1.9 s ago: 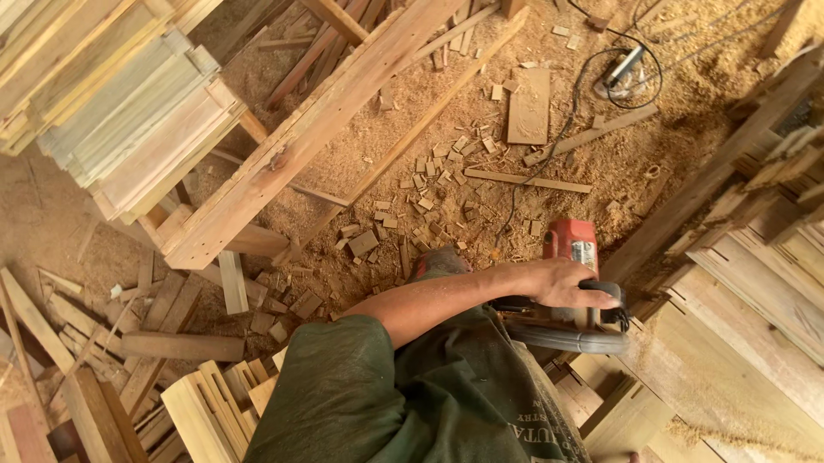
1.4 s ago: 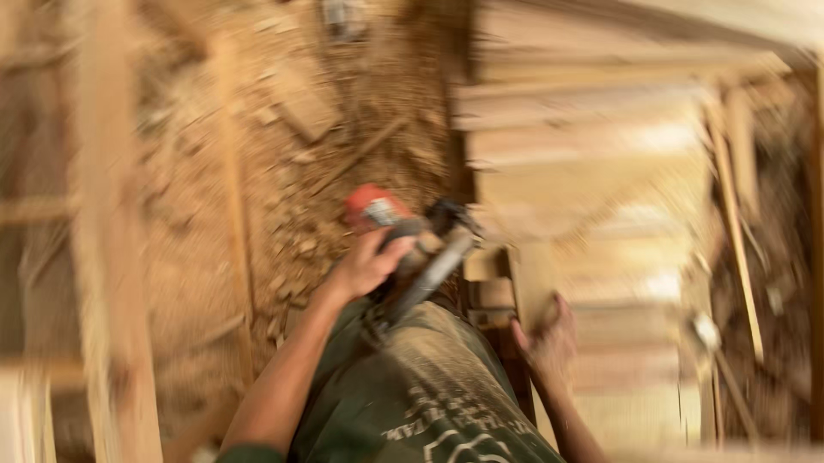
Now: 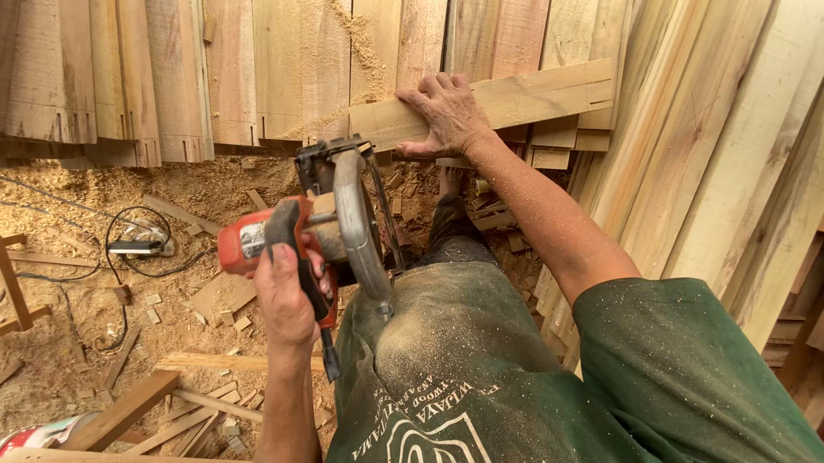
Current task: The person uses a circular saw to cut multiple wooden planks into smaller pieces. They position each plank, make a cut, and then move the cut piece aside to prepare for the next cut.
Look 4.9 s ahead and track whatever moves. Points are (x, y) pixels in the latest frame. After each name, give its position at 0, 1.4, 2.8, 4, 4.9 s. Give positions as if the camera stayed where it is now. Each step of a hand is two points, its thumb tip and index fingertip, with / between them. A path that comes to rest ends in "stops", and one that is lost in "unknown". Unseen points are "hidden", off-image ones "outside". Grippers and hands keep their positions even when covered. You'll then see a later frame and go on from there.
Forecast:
red circular saw: (315, 234) (343, 194) (338, 184) (335, 170) (331, 142)
short slotted wooden plank: (476, 105) (499, 102) (499, 110) stops
left hand: (280, 246)/(308, 232) (306, 191)/(332, 191) (301, 180)/(328, 190) (293, 161)/(321, 174) (286, 127)/(316, 146)

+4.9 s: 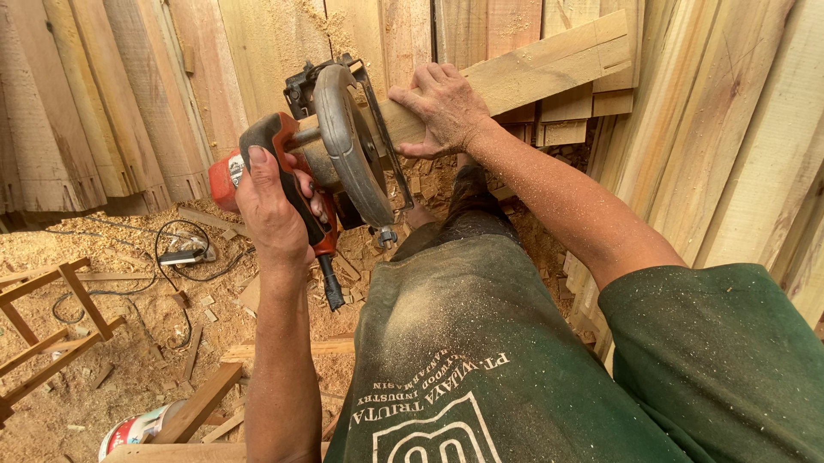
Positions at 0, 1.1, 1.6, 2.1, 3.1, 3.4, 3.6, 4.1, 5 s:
red circular saw: (306, 157) (281, 113) (257, 225) (265, 274) (275, 274) (297, 253) (317, 239) (351, 209) (349, 190)
short slotted wooden plank: (497, 84) (497, 86) (485, 90) (482, 90) (479, 55) (494, 78) (495, 77) (511, 76) (517, 71)
left hand: (253, 152)/(293, 163) (203, 80)/(258, 104) (183, 240)/(239, 220) (212, 287)/(248, 256) (227, 290)/(265, 263) (257, 267)/(296, 252) (276, 246)/(312, 235) (308, 210)/(340, 197) (307, 195)/(332, 178)
right hand: (400, 149)/(396, 92) (402, 154)/(395, 96) (386, 165)/(371, 97) (367, 155)/(355, 103) (444, 111)/(463, 69) (424, 117)/(436, 58) (417, 126)/(428, 64) (412, 126)/(417, 69) (412, 129)/(417, 71)

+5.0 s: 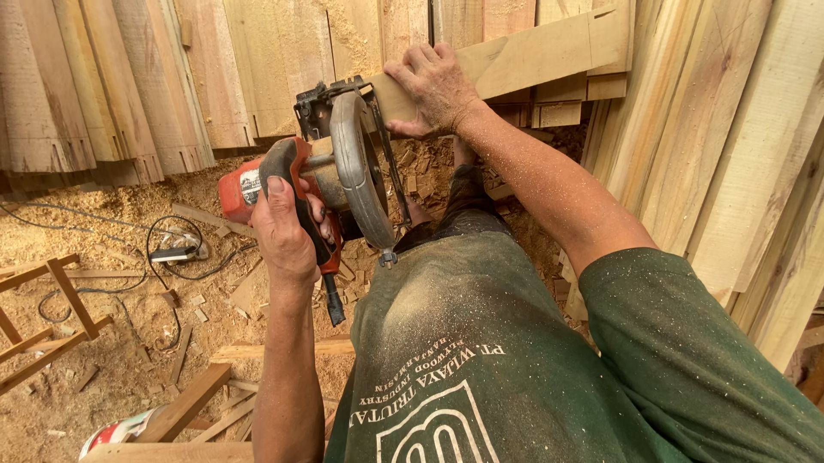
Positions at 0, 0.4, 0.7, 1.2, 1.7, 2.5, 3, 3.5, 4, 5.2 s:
red circular saw: (315, 180) (314, 180) (313, 178) (312, 171) (308, 159) (302, 143) (299, 131) (288, 98) (254, 129) (271, 244)
short slotted wooden plank: (489, 68) (487, 69) (486, 71) (488, 71) (490, 71) (490, 72) (490, 74) (491, 74) (479, 79) (472, 70)
left hand: (271, 184)/(299, 169) (270, 180)/(294, 158) (269, 175)/(303, 168) (267, 171)/(288, 144) (259, 156)/(296, 166) (249, 136)/(288, 149) (245, 122)/(288, 137) (225, 72)/(271, 97) (181, 125)/(244, 134) (236, 249)/(273, 236)
right hand: (388, 125)/(392, 68) (389, 127)/(390, 68) (389, 128)/(391, 69) (390, 129)/(392, 69) (389, 129)/(392, 70) (394, 130)/(394, 74) (394, 131)/(397, 74) (394, 130)/(396, 73) (394, 129)/(394, 77) (368, 127)/(355, 66)

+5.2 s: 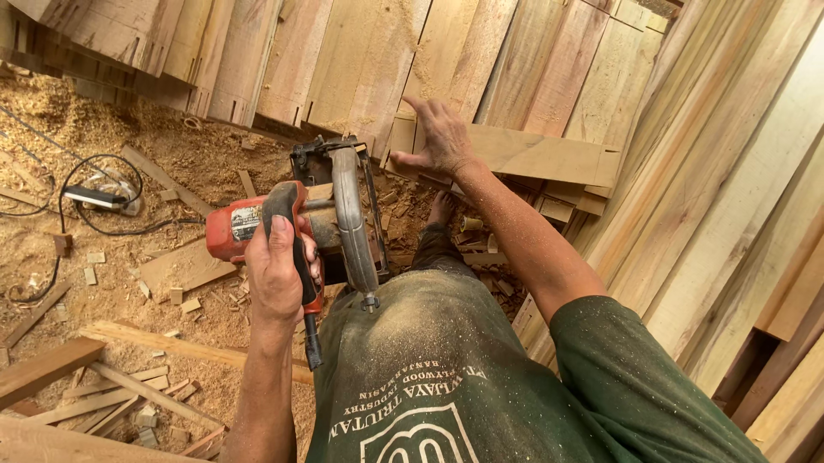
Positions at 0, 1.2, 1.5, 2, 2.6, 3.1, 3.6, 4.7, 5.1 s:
red circular saw: (306, 225) (378, 195) (378, 188) (384, 169) (389, 136) (391, 105) (323, 190) (299, 242) (340, 231)
short slotted wooden plank: (505, 150) (518, 155) (519, 155) (518, 153) (517, 153) (518, 154) (513, 164) (565, 115) (517, 138)
left hand: (277, 217)/(306, 218) (346, 177)/(363, 182) (346, 173)/(364, 171) (354, 145)/(369, 154) (363, 98)/(375, 123) (363, 61)/(376, 91) (283, 172)/(311, 174) (259, 234)/(287, 231) (309, 224)/(331, 222)
right hand: (400, 155)/(411, 103) (421, 161)/(442, 118) (423, 162)/(443, 120) (424, 161)/(443, 119) (428, 162)/(445, 118) (428, 166)/(446, 122) (431, 161)/(436, 124) (580, 110)/(562, 103) (505, 150)/(518, 136)

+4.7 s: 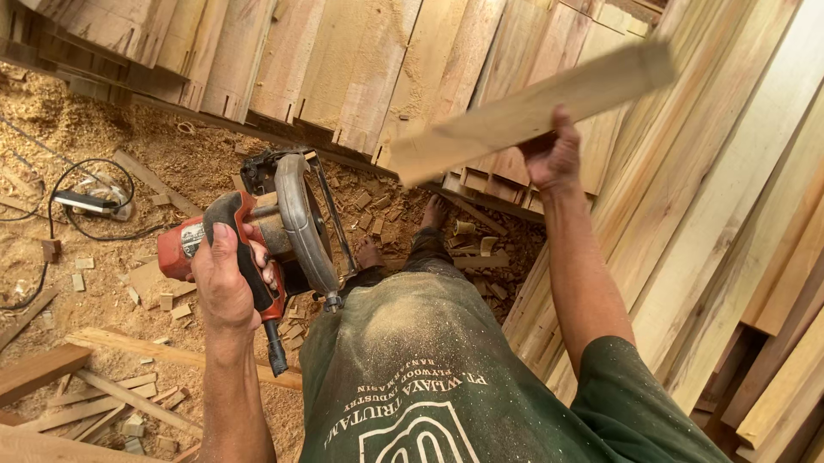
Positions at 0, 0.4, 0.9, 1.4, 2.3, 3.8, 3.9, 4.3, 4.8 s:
red circular saw: (261, 235) (303, 224) (371, 186) (382, 176) (385, 172) (385, 146) (386, 144) (387, 138) (388, 130)
short slotted wooden plank: (534, 112) (491, 137) (494, 132) (500, 138) (501, 141) stops
left hand: (218, 226)/(250, 224) (269, 215)/(295, 216) (340, 171)/(363, 183) (350, 156)/(370, 173) (356, 152)/(371, 172) (355, 122)/(369, 145) (357, 121)/(369, 145) (357, 115)/(371, 137) (360, 105)/(372, 129)
right hand: (547, 105)/(532, 100) (479, 148)/(493, 135) (419, 153)/(435, 107) (419, 156)/(434, 108) (419, 155)/(433, 109) (423, 160)/(437, 111) stops

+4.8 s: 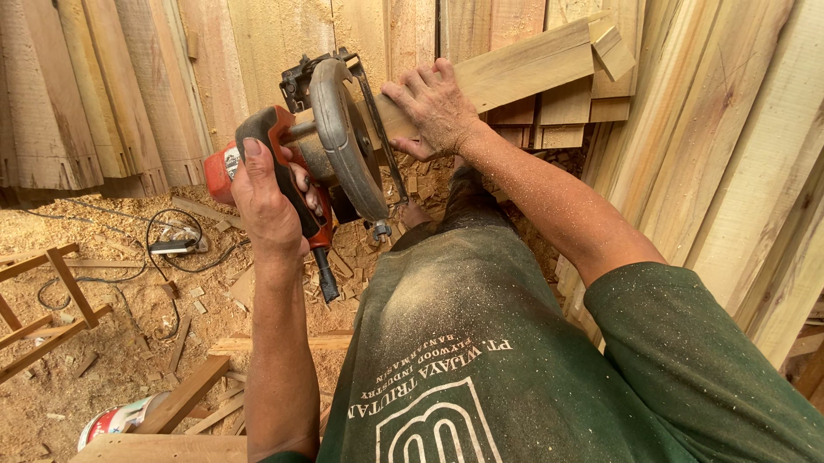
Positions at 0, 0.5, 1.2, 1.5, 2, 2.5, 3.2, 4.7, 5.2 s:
red circular saw: (300, 150) (294, 128) (280, 162) (283, 215) (313, 199) (327, 183) (324, 183) (319, 170) (314, 161)
short slotted wooden plank: (475, 85) (477, 86) (472, 95) (469, 64) (475, 53) (484, 55) (481, 59) stops
left hand: (248, 144)/(288, 154) (232, 113)/(276, 128) (218, 156)/(269, 153) (212, 225)/(259, 201) (258, 202)/(302, 198) (275, 184)/(313, 186) (279, 180)/(313, 187) (271, 167)/(305, 173) (263, 157)/(299, 168)
right hand: (395, 143)/(389, 86) (394, 143)/(389, 86) (408, 124)/(423, 80) (426, 95)/(447, 63) (391, 103)/(396, 45) (394, 121)/(387, 60) (392, 123)/(386, 63) (392, 126)/(388, 69) (393, 129)/(388, 72)

